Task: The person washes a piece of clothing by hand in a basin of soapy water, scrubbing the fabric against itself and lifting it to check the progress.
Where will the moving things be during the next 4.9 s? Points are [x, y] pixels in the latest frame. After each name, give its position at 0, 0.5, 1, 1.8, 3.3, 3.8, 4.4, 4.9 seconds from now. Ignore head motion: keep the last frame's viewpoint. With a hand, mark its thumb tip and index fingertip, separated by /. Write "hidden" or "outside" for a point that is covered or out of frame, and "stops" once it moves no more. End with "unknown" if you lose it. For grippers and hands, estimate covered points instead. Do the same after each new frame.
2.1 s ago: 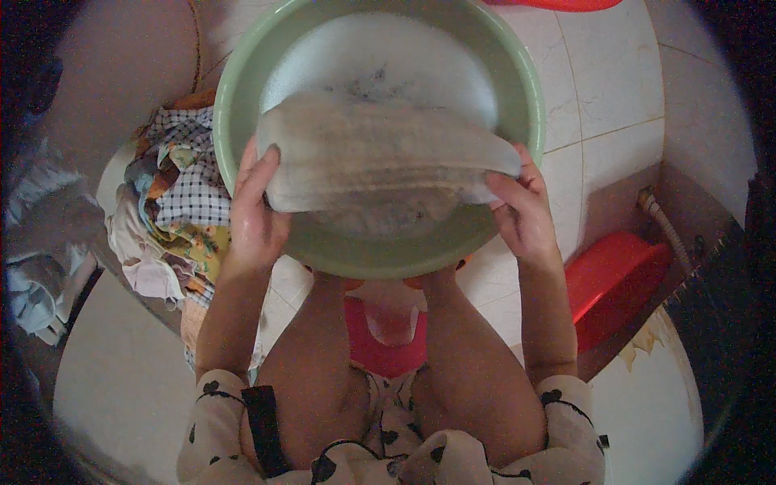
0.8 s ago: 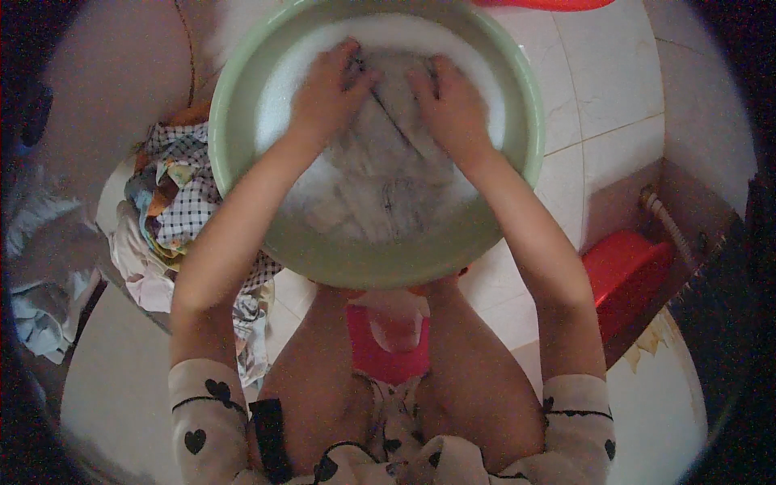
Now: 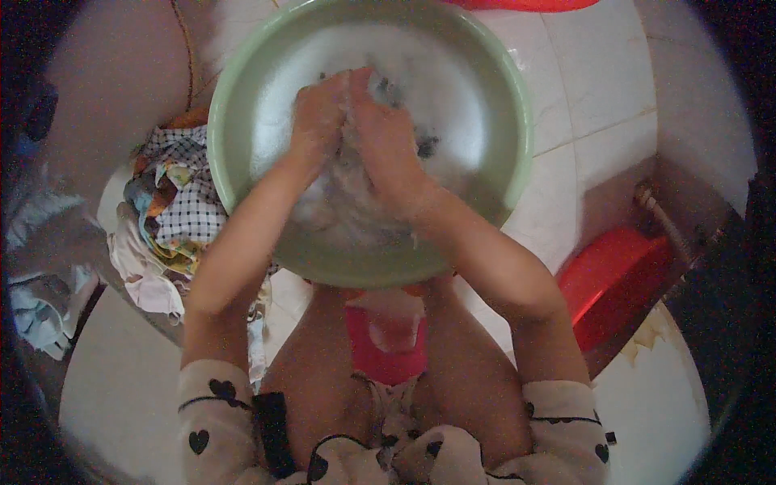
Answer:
light grey garment: [358, 170] [382, 147] [395, 177] [378, 195] [378, 165] [372, 173] [380, 146] [382, 163]
left hand: [354, 84]/[359, 76] [357, 68]/[354, 62] [412, 117]/[411, 95] [408, 140]/[393, 136] [380, 145]/[380, 117] [390, 97]/[381, 89] [354, 74]/[345, 64] [384, 101]/[381, 78]
right hand: [331, 120]/[345, 104] [410, 68]/[413, 72] [374, 83]/[366, 87] [367, 123]/[359, 122] [373, 107]/[352, 118] [382, 109]/[364, 107] [405, 78]/[418, 69] [394, 70]/[378, 73]

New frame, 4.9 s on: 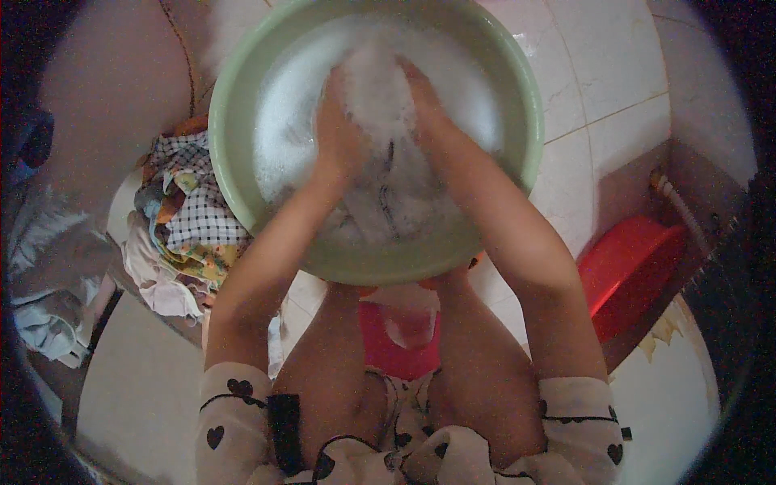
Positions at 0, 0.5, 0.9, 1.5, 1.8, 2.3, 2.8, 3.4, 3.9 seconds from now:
light grey garment: [386, 158] [392, 200] [387, 207] [377, 154] [381, 162] [385, 209] [376, 170] [387, 158] [385, 178]
left hand: [382, 94]/[378, 71] [427, 134]/[419, 121] [430, 141]/[423, 127] [350, 90]/[339, 79] [387, 105]/[381, 81] [410, 143]/[403, 125] [380, 81]/[375, 80] [357, 114]/[346, 101] [398, 121]/[394, 100]
right hand: [392, 61]/[376, 66] [394, 113]/[376, 103] [378, 120]/[372, 112] [399, 88]/[409, 83] [379, 68]/[364, 71] [379, 99]/[361, 99] [387, 100]/[371, 104] [409, 106]/[412, 95] [345, 123]/[357, 104]

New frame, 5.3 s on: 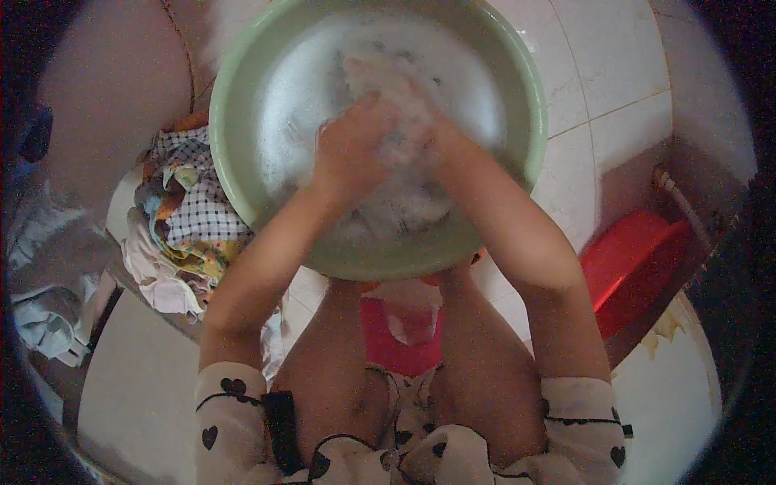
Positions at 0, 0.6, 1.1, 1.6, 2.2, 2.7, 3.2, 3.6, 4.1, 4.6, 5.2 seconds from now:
light grey garment: [398, 164] [390, 145] [396, 163] [388, 178] [409, 206] [399, 141] [398, 166] [395, 200] [400, 199] [397, 143] [409, 178]
left hand: [394, 143]/[389, 105] [363, 70]/[362, 69] [363, 96]/[356, 76] [402, 87]/[398, 84] [446, 135]/[441, 120] [368, 79]/[356, 63] [403, 113]/[401, 98] [429, 104]/[418, 98] [442, 106]/[427, 105] [371, 72]/[355, 62] [402, 119]/[411, 88]
right hand: [366, 117]/[366, 77] [417, 68]/[401, 82] [401, 78]/[412, 71] [391, 91]/[373, 86] [402, 112]/[382, 107] [416, 68]/[430, 57] [399, 68]/[383, 64] [394, 96]/[364, 108] [406, 104]/[382, 112] [409, 73]/[424, 65] [378, 114]/[369, 92]

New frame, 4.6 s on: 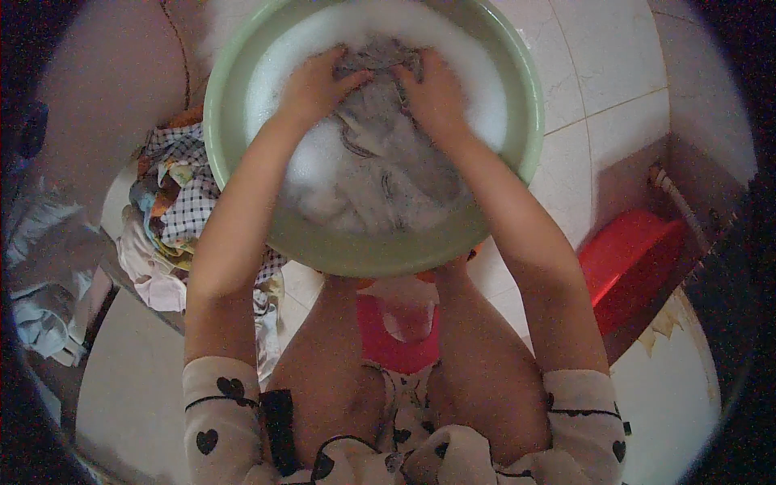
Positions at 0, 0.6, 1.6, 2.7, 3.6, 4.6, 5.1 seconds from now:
light grey garment: [386, 139] [397, 174] [375, 159] [386, 192] [371, 212] [375, 153] [385, 146]
left hand: [358, 69]/[342, 59] [389, 114]/[397, 84] [339, 171]/[341, 160] [344, 203]/[335, 191] [246, 254]/[240, 255] [345, 112]/[315, 105] [319, 110]/[306, 99]
right hand: [396, 69]/[412, 60] [364, 110]/[355, 88] [418, 166]/[430, 130] [422, 215]/[434, 199] [468, 240]/[464, 212] [384, 116]/[386, 93] [413, 87]/[401, 73]

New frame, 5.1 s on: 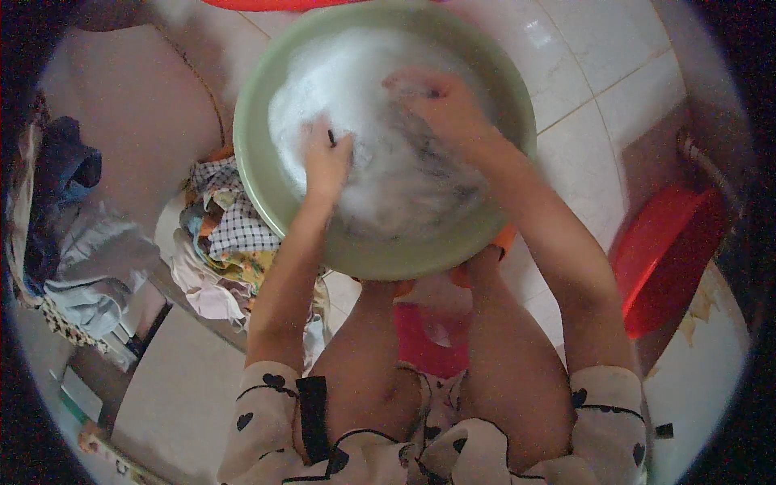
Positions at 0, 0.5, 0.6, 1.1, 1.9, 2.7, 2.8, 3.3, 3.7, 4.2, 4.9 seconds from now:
light grey garment: [400, 158] [394, 158] [399, 161] [396, 165] [392, 140] [387, 175] [388, 185] [412, 142] [413, 156] [389, 180] [400, 147]
left hand: [341, 134]/[329, 125] [334, 192]/[332, 184] [356, 199]/[352, 189] [352, 168]/[351, 157] [366, 98]/[355, 85] [385, 116]/[382, 92] [413, 128]/[414, 110] [370, 94]/[362, 86] [391, 113]/[390, 101] [384, 98]/[389, 98] [361, 83]/[353, 72]
right hand: [408, 102]/[399, 92] [453, 137]/[448, 113] [450, 149]/[445, 131] [453, 162]/[447, 145] [394, 80]/[406, 74] [369, 126]/[363, 121] [378, 144]/[373, 119] [418, 86]/[428, 86] [376, 82]/[366, 83] [376, 112]/[360, 118] [401, 87]/[409, 81]

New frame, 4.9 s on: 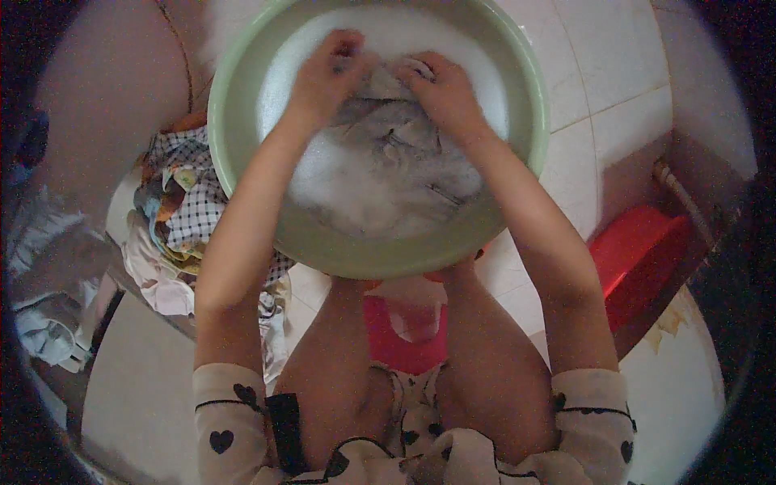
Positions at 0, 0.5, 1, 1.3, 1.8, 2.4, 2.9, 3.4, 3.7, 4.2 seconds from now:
light grey garment: [390, 136] [386, 143] [393, 124] [389, 138] [363, 159] [394, 179] [389, 132] [388, 151] [383, 176] [378, 121]
left hand: [359, 59]/[349, 45] [338, 98]/[335, 75] [331, 98]/[328, 91] [353, 80]/[343, 72] [364, 86]/[365, 68] [415, 127]/[409, 109] [349, 75]/[336, 72] [369, 109]/[364, 83] [384, 100]/[382, 87] [332, 50]/[327, 63]
right hand: [404, 70]/[410, 65] [401, 78]/[402, 67] [440, 50]/[436, 48] [394, 76]/[404, 72] [349, 94]/[333, 93] [389, 98]/[363, 110] [410, 74]/[424, 66] [343, 110]/[347, 100] [371, 85]/[350, 94] [411, 59]/[413, 59]

